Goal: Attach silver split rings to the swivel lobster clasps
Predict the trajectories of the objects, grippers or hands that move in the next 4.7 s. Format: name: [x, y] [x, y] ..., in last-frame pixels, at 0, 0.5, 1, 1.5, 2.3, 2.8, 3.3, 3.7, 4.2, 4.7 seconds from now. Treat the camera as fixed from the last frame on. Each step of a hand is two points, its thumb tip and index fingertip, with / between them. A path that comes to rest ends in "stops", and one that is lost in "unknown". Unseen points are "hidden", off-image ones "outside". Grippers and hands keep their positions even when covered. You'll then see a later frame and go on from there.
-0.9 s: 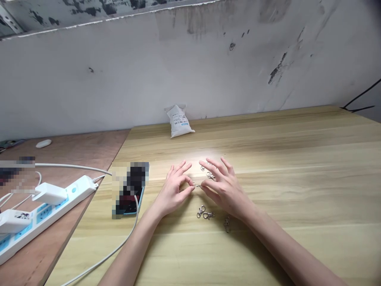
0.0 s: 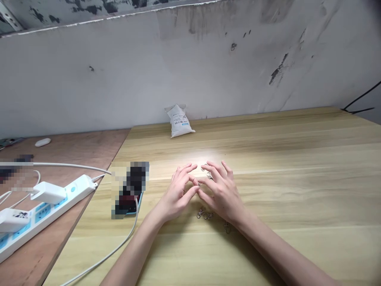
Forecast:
silver swivel lobster clasp: [199, 184] [198, 185] [197, 184] [198, 185] [198, 186] [202, 182] [206, 179] stops
small silver split ring: hidden hidden hidden hidden hidden hidden [182, 193] [182, 193] [187, 184] [191, 183]
left hand: [197, 187]/[197, 189] [194, 184]/[195, 186] [197, 186]/[197, 186] [196, 184]/[194, 181] [192, 185]/[193, 188] [193, 185]/[194, 188] [179, 190]/[178, 190] [181, 185]/[180, 191] [187, 183]/[187, 185] [188, 183]/[191, 184]
right hand: [198, 186]/[198, 184] [199, 185]/[197, 187] [200, 185]/[198, 186] [199, 186]/[195, 187] [201, 186]/[200, 190] [202, 186]/[199, 189] [210, 180]/[209, 182] [203, 205]/[205, 210] [210, 209]/[209, 210] [210, 202]/[207, 205]

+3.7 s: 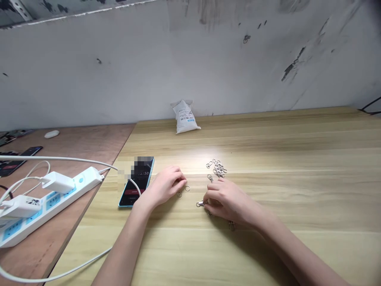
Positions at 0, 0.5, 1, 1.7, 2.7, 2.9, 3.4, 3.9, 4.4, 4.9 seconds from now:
silver swivel lobster clasp: [201, 204] [206, 204] [200, 207] [202, 196] [203, 184] [204, 182] [205, 184] [204, 179] [203, 183] [212, 178]
small silver split ring: [188, 188] [193, 179] [196, 179] [195, 174] [199, 182] [200, 183] [204, 184] [203, 179] [202, 183] [210, 176]
left hand: [186, 180]/[185, 186] [192, 178]/[193, 180] [193, 179]/[197, 180] [194, 177]/[197, 174] [196, 181]/[197, 183] [198, 182]/[198, 185] [203, 184]/[203, 186] [201, 180]/[200, 180] [199, 183]/[199, 183] [190, 179]/[191, 177]
right hand: [208, 201]/[209, 206] [215, 205]/[214, 206] [215, 199]/[212, 201] [205, 194]/[207, 198] [207, 183]/[207, 185] [208, 181]/[208, 183] [205, 183]/[204, 183] [207, 181]/[204, 183] [209, 181]/[207, 184] [215, 173]/[213, 175]

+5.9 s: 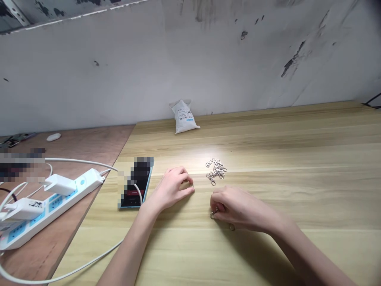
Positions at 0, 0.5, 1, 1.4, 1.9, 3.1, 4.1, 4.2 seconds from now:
silver swivel lobster clasp: [214, 213] [212, 218] [211, 212] [211, 212] [211, 212] [207, 178] [204, 178] [204, 177]
small silver split ring: [193, 188] [189, 170] [185, 154] hidden hidden [188, 169] [199, 179] [199, 178]
left hand: [194, 188]/[192, 187] [193, 187]/[191, 187] [192, 187]/[188, 188] [190, 179]/[190, 179] [190, 144]/[188, 141] [190, 171]/[187, 169] [196, 181]/[195, 186] [197, 182]/[195, 186]
right hand: [222, 214]/[219, 218] [223, 219]/[222, 223] [219, 213]/[218, 218] [220, 213]/[218, 218] [219, 212]/[218, 217] [209, 179]/[209, 182] [208, 178]/[206, 180] [208, 178]/[206, 180]

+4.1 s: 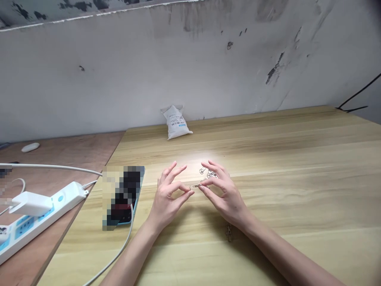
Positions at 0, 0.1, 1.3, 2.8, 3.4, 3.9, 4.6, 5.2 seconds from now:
silver swivel lobster clasp: [198, 186] [198, 185] [195, 196] [197, 193] [196, 192] [203, 184] hidden hidden
silver swivel lobster clasp: [229, 233] [229, 233] [229, 233] [229, 233] [229, 233] [229, 233] [223, 231] [216, 212]
small silver split ring: [192, 188] [193, 188] [192, 197] [195, 193] [193, 191] [198, 185] hidden hidden
small silver split ring: [172, 206] [172, 206] [172, 206] [172, 206] [172, 206] [172, 206] [179, 204] [184, 202]
left hand: [190, 190]/[188, 196] [191, 191]/[189, 196] [190, 194]/[189, 198] [189, 192]/[193, 193] [188, 190]/[191, 194] [171, 196]/[171, 196] [178, 199]/[176, 204] [183, 204]/[183, 204]
right hand: [202, 186]/[200, 188] [202, 186]/[200, 188] [201, 193]/[198, 197] [200, 194]/[202, 197] [201, 192]/[201, 197] [210, 182]/[209, 184] [227, 229]/[223, 221] [227, 213]/[223, 216]

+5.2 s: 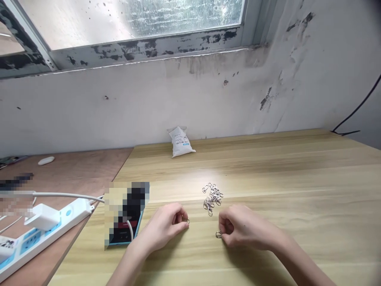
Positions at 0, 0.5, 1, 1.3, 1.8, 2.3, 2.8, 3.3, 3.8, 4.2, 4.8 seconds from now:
silver swivel lobster clasp: [220, 234] [210, 220] [200, 213] [201, 215] [202, 213] [200, 213] [200, 223] [199, 216] [198, 217] [196, 219] [199, 217]
small silver split ring: [188, 222] [190, 212] [191, 209] [190, 213] [196, 215] [196, 216] [199, 222] hidden hidden hidden [197, 215]
left hand: [187, 224]/[187, 224] [188, 214]/[189, 220] [189, 212]/[194, 211] [189, 213]/[192, 217] [192, 218]/[192, 220] [195, 221]/[194, 224] [200, 221]/[198, 223] [198, 215]/[197, 216] [198, 220]/[196, 216] [199, 221]/[193, 220] [193, 213]/[194, 218]
right hand: [232, 236]/[228, 239] [218, 224]/[222, 232] [204, 217]/[204, 221] [206, 214]/[205, 218] [207, 211]/[206, 215] [205, 213]/[204, 215] [200, 224]/[197, 221] [200, 217]/[195, 217] [201, 217]/[194, 217] [201, 218]/[195, 219] [203, 218]/[200, 223]

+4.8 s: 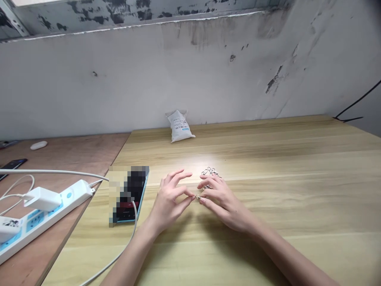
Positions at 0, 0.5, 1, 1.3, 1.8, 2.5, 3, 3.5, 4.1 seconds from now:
silver swivel lobster clasp: [198, 198] [197, 196] [200, 194] [199, 196] [199, 197] [199, 194] [200, 192] [200, 190] [198, 192]
right hand: [202, 199]/[198, 204] [200, 198]/[199, 204] [202, 195]/[202, 202] [201, 198]/[201, 204] [202, 200]/[202, 206] [203, 194]/[206, 202] [204, 191]/[202, 202] [203, 189]/[201, 201] [200, 194]/[201, 206]

